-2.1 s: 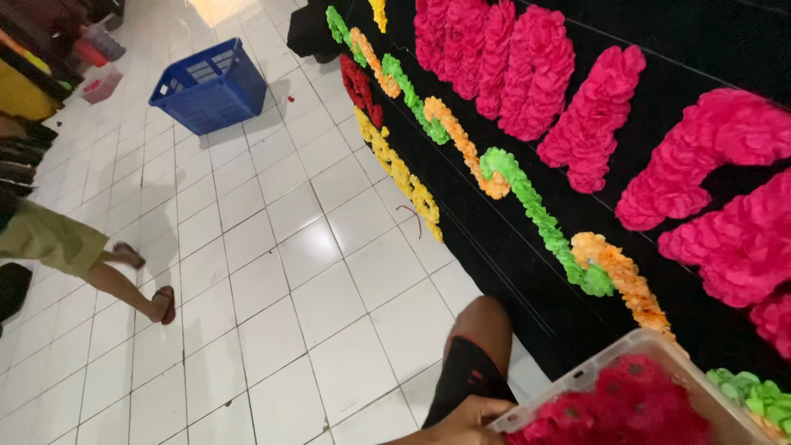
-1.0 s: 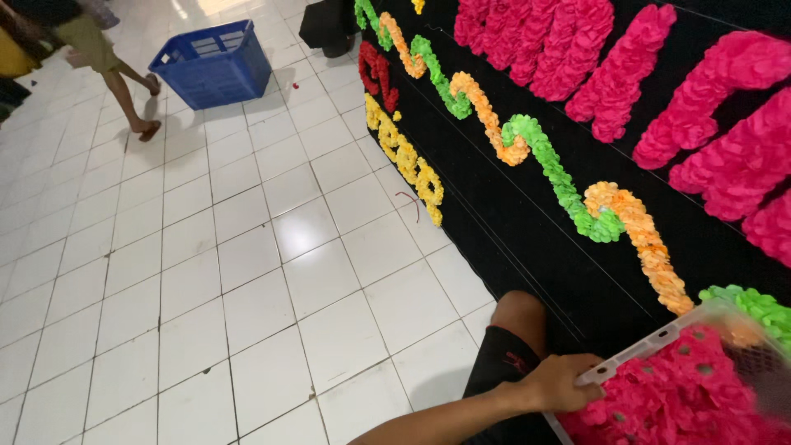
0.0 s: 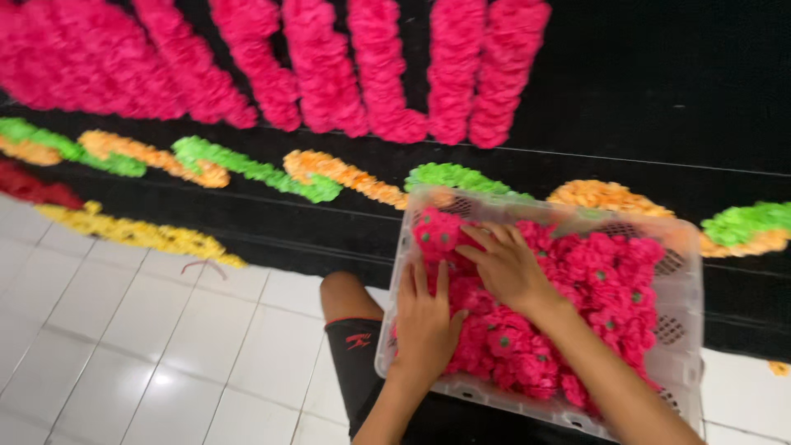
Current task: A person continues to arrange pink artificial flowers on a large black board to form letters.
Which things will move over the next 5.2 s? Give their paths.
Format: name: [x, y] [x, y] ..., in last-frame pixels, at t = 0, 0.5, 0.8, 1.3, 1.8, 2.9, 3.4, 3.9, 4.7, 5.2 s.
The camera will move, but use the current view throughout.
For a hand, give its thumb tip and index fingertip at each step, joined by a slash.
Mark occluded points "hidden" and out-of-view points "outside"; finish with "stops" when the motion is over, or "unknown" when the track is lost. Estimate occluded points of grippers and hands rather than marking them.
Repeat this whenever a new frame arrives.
pink artificial flower: hidden hidden hidden hidden [548, 263] [532, 148] [527, 146] [528, 140] [528, 140] hidden
pink artificial flower: hidden hidden hidden hidden hidden hidden hidden hidden [502, 239] [524, 138]
left hand: [472, 316]/[446, 265] [473, 306]/[460, 263] [466, 300]/[454, 282] [457, 306]/[447, 287] [501, 273]/[493, 268] [467, 259]/[463, 236] [466, 259]/[468, 242] [457, 245]/[461, 239] [489, 239]/[478, 217] [471, 225]/[459, 204]
right hand: [475, 271]/[450, 249] [443, 260]/[427, 238] [432, 246]/[413, 214] [433, 246]/[440, 238] [554, 280]/[552, 259] [535, 152]/[536, 148] [531, 151]/[533, 148] [530, 162]/[551, 156] [507, 246]/[508, 240] [535, 153]/[539, 150]

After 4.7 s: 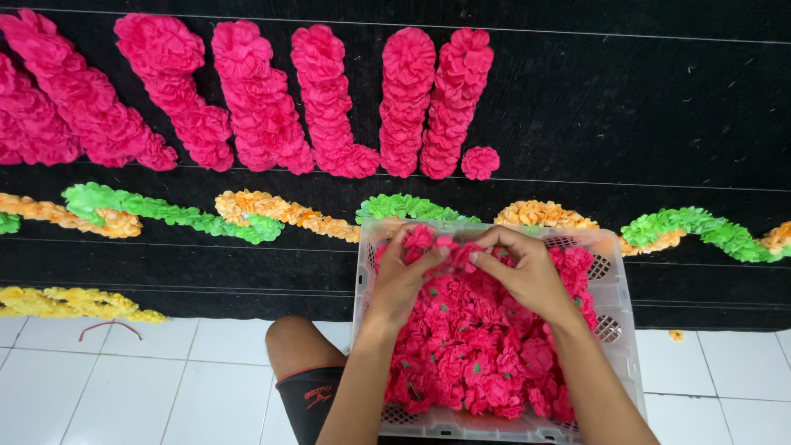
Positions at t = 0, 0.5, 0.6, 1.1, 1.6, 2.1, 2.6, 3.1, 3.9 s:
pink artificial flower: [465, 257] [478, 161] [479, 162] [481, 158] hidden hidden hidden hidden hidden
pink artificial flower: hidden [425, 230] [428, 232] [455, 225] [477, 161] [484, 146] hidden hidden hidden
pink artificial flower: hidden hidden hidden [423, 224] [426, 221] [436, 224] [486, 149] [492, 124] [494, 123]
pink artificial flower: hidden hidden hidden hidden hidden hidden [443, 244] [450, 230] [483, 164]
left hand: [451, 257]/[437, 236] [431, 244]/[416, 225] [431, 243]/[418, 225] [446, 238]/[436, 218] [414, 218]/[432, 214] [454, 237]/[442, 202] [441, 241]/[440, 227] [451, 241]/[453, 228] [455, 325]/[448, 290]
right hand: [469, 264]/[470, 258] [486, 173]/[491, 170] [485, 169]/[491, 163] [464, 211]/[460, 215] [485, 168]/[485, 165] [478, 181]/[492, 182] [488, 168]/[487, 161] [487, 135]/[505, 128] [487, 175]/[489, 171]

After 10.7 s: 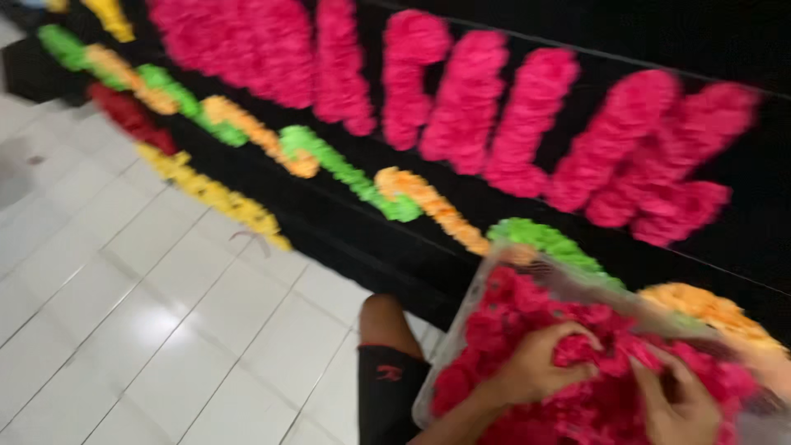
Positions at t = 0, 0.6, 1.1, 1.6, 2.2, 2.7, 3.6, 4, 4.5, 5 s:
pink artificial flower: hidden [713, 207] [730, 189] [730, 189] hidden hidden hidden hidden hidden hidden
pink artificial flower: hidden [649, 259] [659, 252] [714, 231] [724, 179] [732, 183] hidden hidden hidden hidden
pink artificial flower: hidden hidden hidden hidden [636, 271] [692, 239] [743, 177] [753, 171] stops
pink artificial flower: hidden hidden hidden hidden hidden hidden [613, 280] [626, 268] [686, 265] [757, 231]
pink artificial flower: hidden hidden hidden hidden hidden hidden [571, 252] [570, 237] [612, 258] [632, 253]
left hand: [604, 381]/[602, 359] [630, 282]/[626, 266] [635, 273]/[633, 259] [635, 262]/[681, 199] [634, 278]/[635, 250] [616, 275]/[599, 251] [606, 287]/[591, 251] [618, 267]/[592, 236] [638, 265]/[627, 232] [682, 260]/[722, 204]
right hand: [646, 366]/[657, 348] [706, 226]/[716, 217] [694, 237]/[703, 238] [709, 248]/[719, 241] [724, 192]/[749, 195] [693, 249]/[711, 233] [746, 188]/[758, 182] [621, 279]/[629, 264] [688, 301]/[688, 270] [726, 244]/[756, 240]

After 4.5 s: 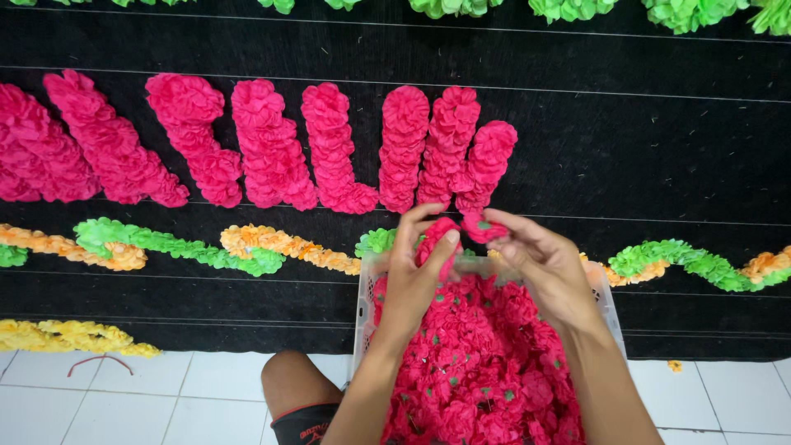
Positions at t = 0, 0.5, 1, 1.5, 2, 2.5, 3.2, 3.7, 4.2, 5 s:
pink artificial flower: [483, 227] [511, 186] [496, 139] [496, 126] [496, 122] [496, 122] [496, 122] hidden hidden hidden
pink artificial flower: [438, 241] [450, 230] [463, 220] [476, 209] [463, 224] [502, 197] [510, 146] [499, 118] [504, 110] hidden
left hand: [455, 240]/[441, 214] [487, 219]/[493, 167] [488, 229]/[496, 165] [492, 220]/[481, 175] [463, 227]/[446, 182] [478, 217]/[485, 151] [486, 208]/[500, 151] [484, 210]/[495, 148] [488, 309]/[488, 298] [471, 360]/[464, 329]
right hand: [500, 251]/[492, 226] [503, 198]/[518, 189] [505, 149]/[511, 146] [498, 136]/[514, 134] [468, 213]/[467, 208] [506, 202]/[512, 191] [509, 154]/[510, 147] [497, 119]/[511, 118] [504, 102]/[519, 159] [481, 336]/[471, 326]

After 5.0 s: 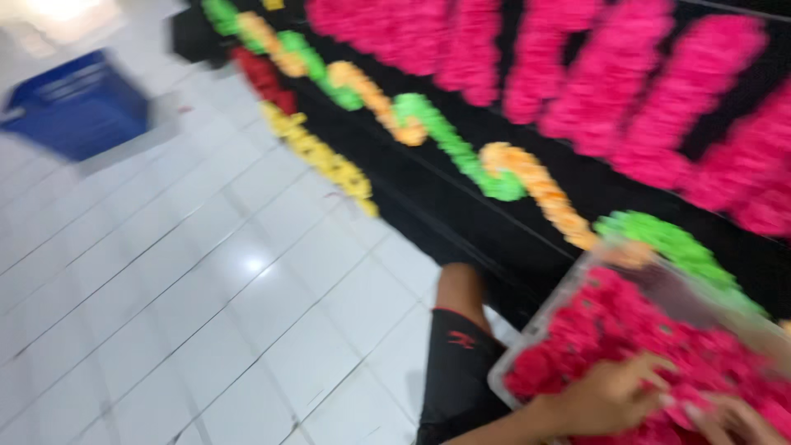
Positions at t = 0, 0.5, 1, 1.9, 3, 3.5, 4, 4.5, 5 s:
pink artificial flower: hidden hidden hidden hidden [649, 356] [728, 342] [739, 342] [737, 346] [745, 348]

